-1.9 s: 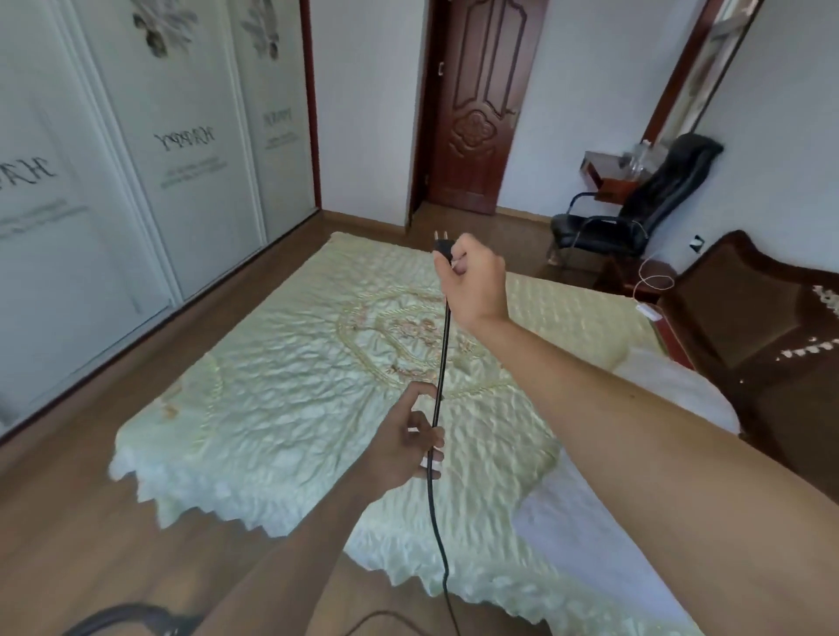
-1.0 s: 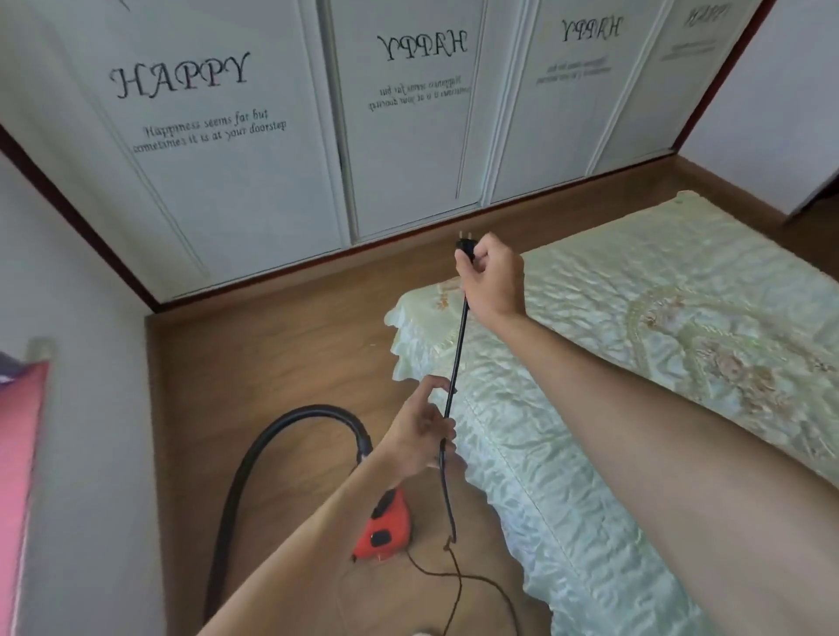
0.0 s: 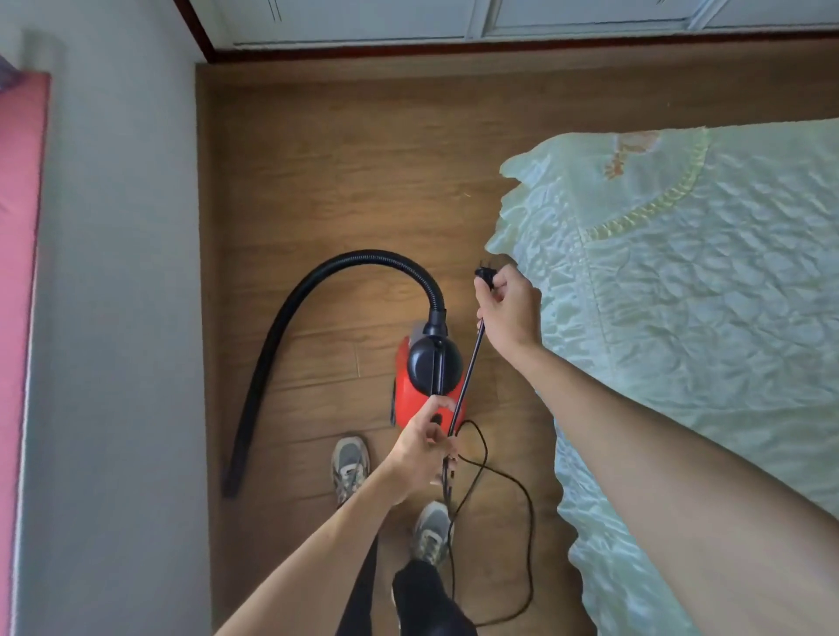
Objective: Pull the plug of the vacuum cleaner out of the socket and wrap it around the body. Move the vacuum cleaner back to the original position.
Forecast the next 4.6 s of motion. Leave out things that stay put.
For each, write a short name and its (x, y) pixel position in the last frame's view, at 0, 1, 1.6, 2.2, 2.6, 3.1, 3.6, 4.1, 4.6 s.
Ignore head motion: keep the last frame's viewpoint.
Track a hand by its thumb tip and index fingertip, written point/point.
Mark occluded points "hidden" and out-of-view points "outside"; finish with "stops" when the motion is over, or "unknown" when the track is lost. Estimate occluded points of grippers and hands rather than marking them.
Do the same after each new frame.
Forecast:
black power cord with plug: (485, 275) (447, 332) (437, 331) (438, 331) (442, 331) stops
left hand: (441, 446)/(458, 416) (435, 443)/(441, 429) (429, 430)/(432, 423) (435, 424)/(437, 418) (433, 416)/(425, 410) (377, 391)/(363, 379) (321, 326)/(303, 311) (305, 316)/(290, 299) (311, 315)/(304, 307)
right hand: (482, 279)/(494, 297) (445, 333)/(448, 342) (434, 331)/(438, 336) (431, 341)/(442, 337) (430, 349)/(444, 341) (428, 348)/(443, 338) (426, 345)/(439, 338) (431, 348)/(443, 342) (430, 346)/(443, 350)

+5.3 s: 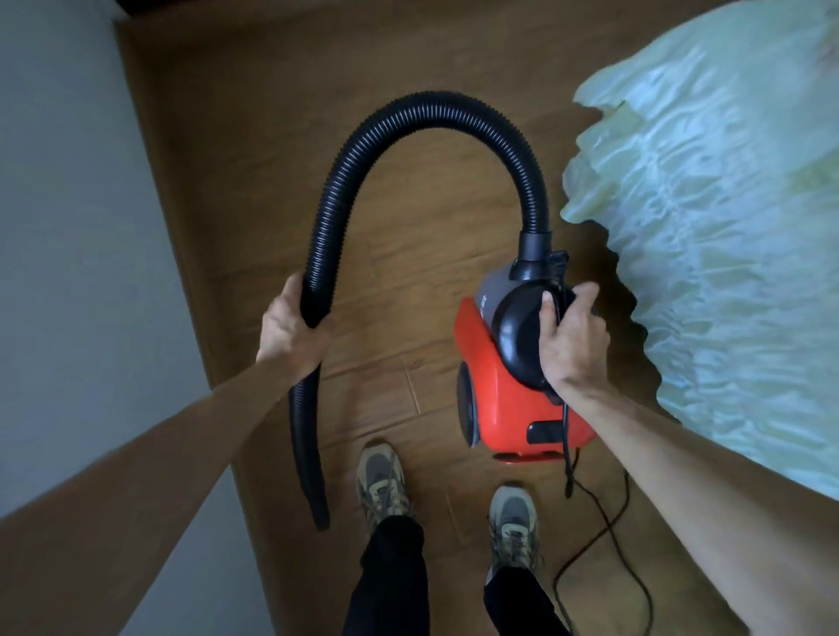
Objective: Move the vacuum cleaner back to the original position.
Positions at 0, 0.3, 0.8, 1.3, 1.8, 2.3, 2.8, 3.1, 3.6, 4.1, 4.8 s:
red canister vacuum cleaner with black hose: (520, 367) (624, 243) hidden hidden hidden hidden hidden hidden hidden hidden hidden
black power cord with plug: (558, 264) (704, 24) hidden hidden hidden hidden hidden hidden hidden hidden hidden
left hand: (330, 312)/(316, 282) (288, 144)/(260, 72) unknown
right hand: (551, 292)/(570, 298) (684, 86)/(710, 112) unknown

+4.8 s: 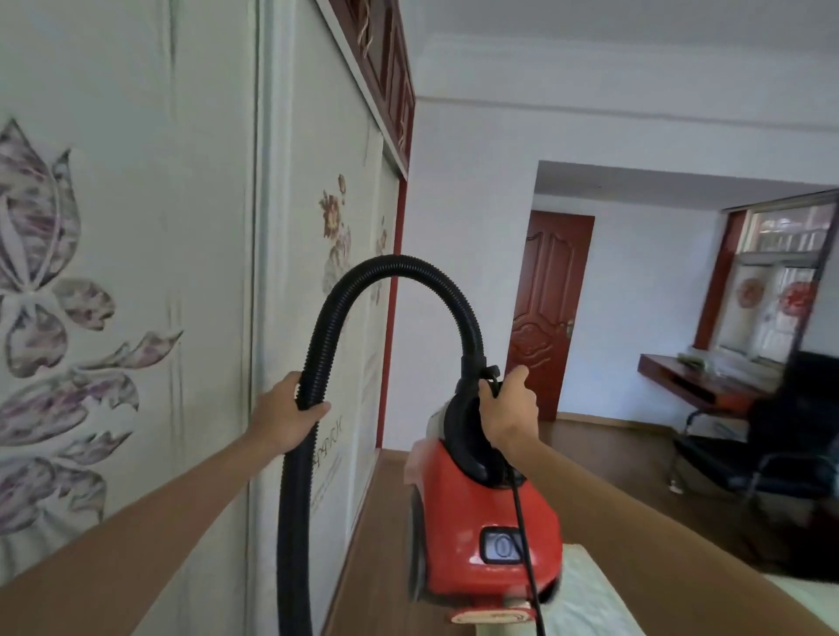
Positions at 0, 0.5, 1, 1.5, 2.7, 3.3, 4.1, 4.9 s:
red canister vacuum cleaner with black hose: (482, 505) (500, 457) (500, 406) (486, 383) (469, 351) (466, 357) (450, 398) (443, 436)
black power cord with plug: (492, 374) (511, 365) (504, 341) (490, 332) (474, 320) (470, 332) (457, 387) (449, 426)
left hand: (327, 402)/(314, 382) (388, 372)/(379, 359) (413, 346)/(403, 337) (418, 337)/(408, 331) (423, 337)/(418, 333) (425, 343)/(420, 338) (416, 390)/(412, 386) (411, 433)/(408, 427)
right hand: (487, 378)/(502, 384) (509, 367)/(521, 372) (502, 343)/(512, 346) (490, 334)/(496, 337) (473, 322)/(478, 325) (469, 334)/(474, 336) (456, 389)/(460, 391) (447, 429)/(451, 431)

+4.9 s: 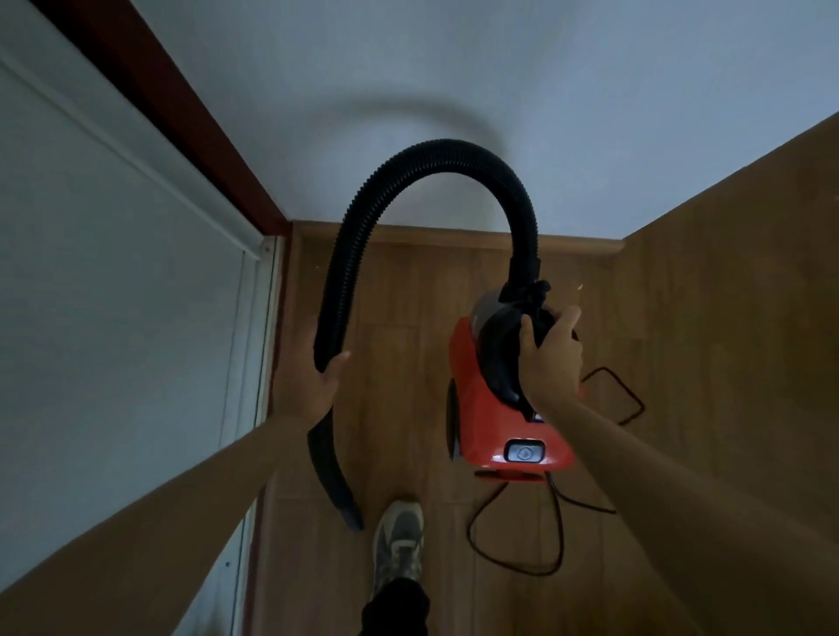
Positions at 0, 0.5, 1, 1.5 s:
red canister vacuum cleaner with black hose: (509, 387) (471, 386) (464, 366) (458, 367)
black power cord with plug: (539, 290) (500, 312) (491, 302) (492, 305)
left hand: (348, 346)/(329, 305) (367, 342)/(352, 314) (368, 336)/(351, 315) (373, 329)/(359, 313)
right hand: (529, 316)/(545, 319) (487, 330)/(502, 335) (476, 324)/(491, 326) (476, 322)/(491, 325)

